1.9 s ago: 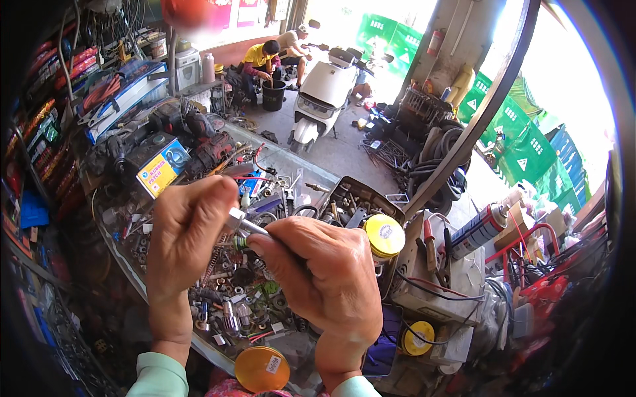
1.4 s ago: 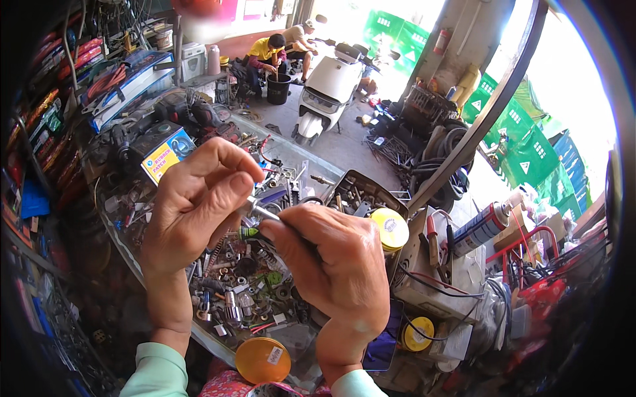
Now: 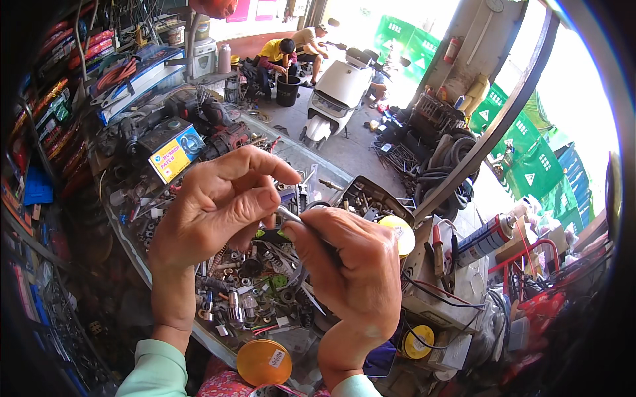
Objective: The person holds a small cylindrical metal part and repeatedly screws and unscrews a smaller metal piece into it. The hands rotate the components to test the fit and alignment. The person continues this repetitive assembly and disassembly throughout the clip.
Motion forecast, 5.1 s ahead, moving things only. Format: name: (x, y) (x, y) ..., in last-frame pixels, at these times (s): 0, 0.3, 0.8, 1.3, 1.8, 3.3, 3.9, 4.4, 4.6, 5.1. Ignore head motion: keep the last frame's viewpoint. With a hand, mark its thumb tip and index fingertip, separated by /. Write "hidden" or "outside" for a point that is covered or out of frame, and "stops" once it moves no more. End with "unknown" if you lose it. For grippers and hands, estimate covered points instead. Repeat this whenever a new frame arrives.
small steel flange nut: (272, 204) (270, 198) (274, 197) (270, 196) (260, 198) (271, 197) (263, 201) (270, 204) (268, 207) (272, 201)
left hand: (280, 189)/(285, 181) (281, 194)/(284, 165) (277, 186)/(289, 171) (281, 192)/(288, 165) (277, 222)/(287, 178) (266, 201)/(278, 179) (265, 196)/(273, 177) (277, 207)/(287, 176) (278, 177)/(288, 184) (281, 187)/(291, 176)

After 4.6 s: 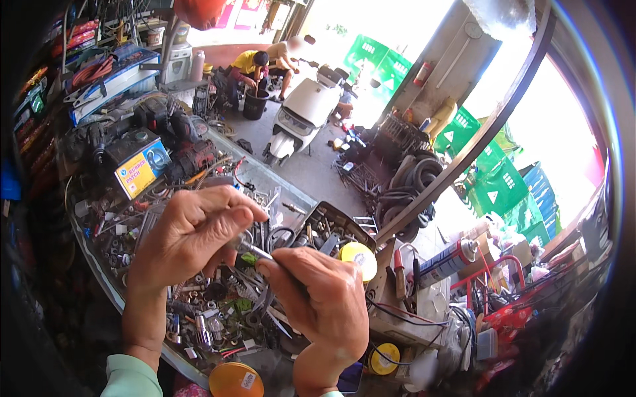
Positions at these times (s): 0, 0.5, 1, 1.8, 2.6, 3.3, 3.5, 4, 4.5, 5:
long steel bolt: (270, 258) (277, 253) (278, 253) (281, 251) (270, 250) (277, 249) (289, 253) (286, 249) (290, 241) (252, 232)
small steel flange nut: (240, 241) (244, 236) (251, 239) (253, 228) (239, 233) (241, 232) (251, 239) (244, 231) (251, 230) (235, 220)
left hand: (252, 214)/(260, 218) (254, 223)/(263, 211) (257, 229)/(265, 218) (263, 232)/(268, 204) (247, 222)/(255, 207) (248, 222)/(253, 222) (251, 239)/(256, 227) (246, 226)/(248, 216) (245, 221)/(250, 218) (229, 200)/(236, 202)
right hand: (266, 266)/(278, 266) (272, 261)/(286, 263) (272, 263)/(287, 267) (279, 259)/(297, 270) (270, 260)/(291, 270) (270, 252)/(290, 259) (276, 247)/(292, 256) (268, 247)/(286, 250) (273, 228)/(287, 244) (258, 238)/(275, 258)

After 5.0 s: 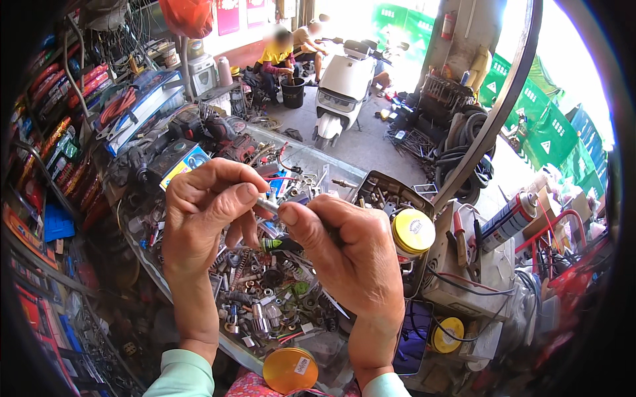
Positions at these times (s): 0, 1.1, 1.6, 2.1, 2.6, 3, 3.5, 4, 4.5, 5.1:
long steel bolt: (280, 210) (316, 217) (316, 221) (311, 212) (341, 213) (368, 214) (356, 218) (357, 210) (314, 207) (330, 196)
small steel flange nut: (260, 201) (266, 198) (262, 198) hidden hidden hidden hidden (242, 175) (276, 168) (281, 176)
left hand: (249, 183)/(260, 184) (256, 186)/(267, 189) (259, 194)/(268, 179) (275, 204)/(280, 192) (281, 260)/(286, 254) (319, 337)/(313, 321) (315, 339)/(308, 327) (221, 180)/(255, 153) (247, 160)/(268, 156) (267, 175)/(288, 159)
right hand: (286, 216)/(310, 234) (312, 221)/(330, 224) (311, 225)/(331, 226) (312, 217)/(331, 221) (401, 203)/(411, 197) (360, 213)/(379, 220) (353, 221)/(372, 231) (358, 215)/(375, 224) (310, 214)/(329, 217) (327, 199)/(337, 195)

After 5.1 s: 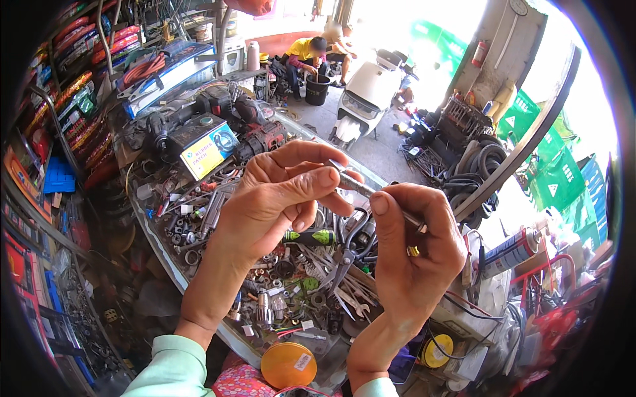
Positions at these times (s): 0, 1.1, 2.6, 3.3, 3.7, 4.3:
long steel bolt: (380, 198) (369, 197) (382, 215) (377, 211) stops
small steel flange nut: (333, 171) (316, 164) (342, 190) (334, 178) stops
left hand: (321, 166)/(340, 155) (322, 176)/(324, 156) (348, 202)/(349, 181) (337, 182)/(342, 170) (338, 178)/(343, 169) (335, 176)/(341, 174)
right hand: (376, 201)/(387, 199) (368, 215)/(381, 197) (375, 213)/(383, 219) (367, 214)/(382, 216) (371, 212)/(390, 206) (369, 211)/(388, 219)

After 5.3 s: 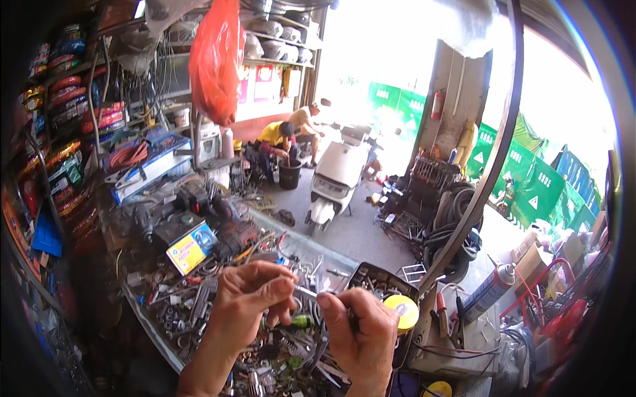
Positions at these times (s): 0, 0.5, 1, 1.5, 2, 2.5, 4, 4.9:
long steel bolt: (316, 296) (314, 293) (321, 288) (326, 286) (320, 292) (321, 292) (322, 286) (312, 284)
left hand: (284, 276)/(291, 276) (291, 288)/(296, 270) (293, 279)/(295, 270) (294, 280)/(299, 246) (298, 289)/(309, 261) (300, 282)/(303, 268) (289, 267)/(297, 270) (292, 269)/(300, 272)
right hand: (320, 297)/(332, 305) (316, 296)/(327, 304) (325, 293)/(337, 302) (325, 289)/(339, 301) (323, 293)/(336, 303) (321, 294)/(335, 305) (326, 283)/(339, 279) (316, 292)/(328, 290)

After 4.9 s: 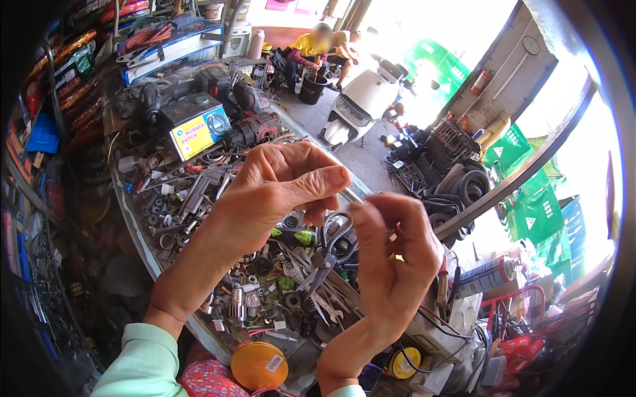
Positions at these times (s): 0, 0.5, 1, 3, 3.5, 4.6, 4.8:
long steel bolt: (356, 199) (368, 216) (362, 223) (402, 174) (393, 201) (374, 284) (370, 273)
small steel flange nut: hidden hidden hidden hidden (354, 187) (336, 251) (332, 242)
left hand: (339, 173)/(343, 182) (347, 179)/(350, 190) (339, 178)/(342, 186) (313, 165)/(307, 122) (309, 163)/(316, 137) (322, 275)/(347, 236) (336, 268)/(345, 235)
right hand: (357, 211)/(371, 213) (358, 216)/(373, 217) (340, 216)/(360, 216) (363, 143)/(373, 188) (380, 183)/(398, 218) (366, 278)/(371, 299) (357, 270)/(363, 285)

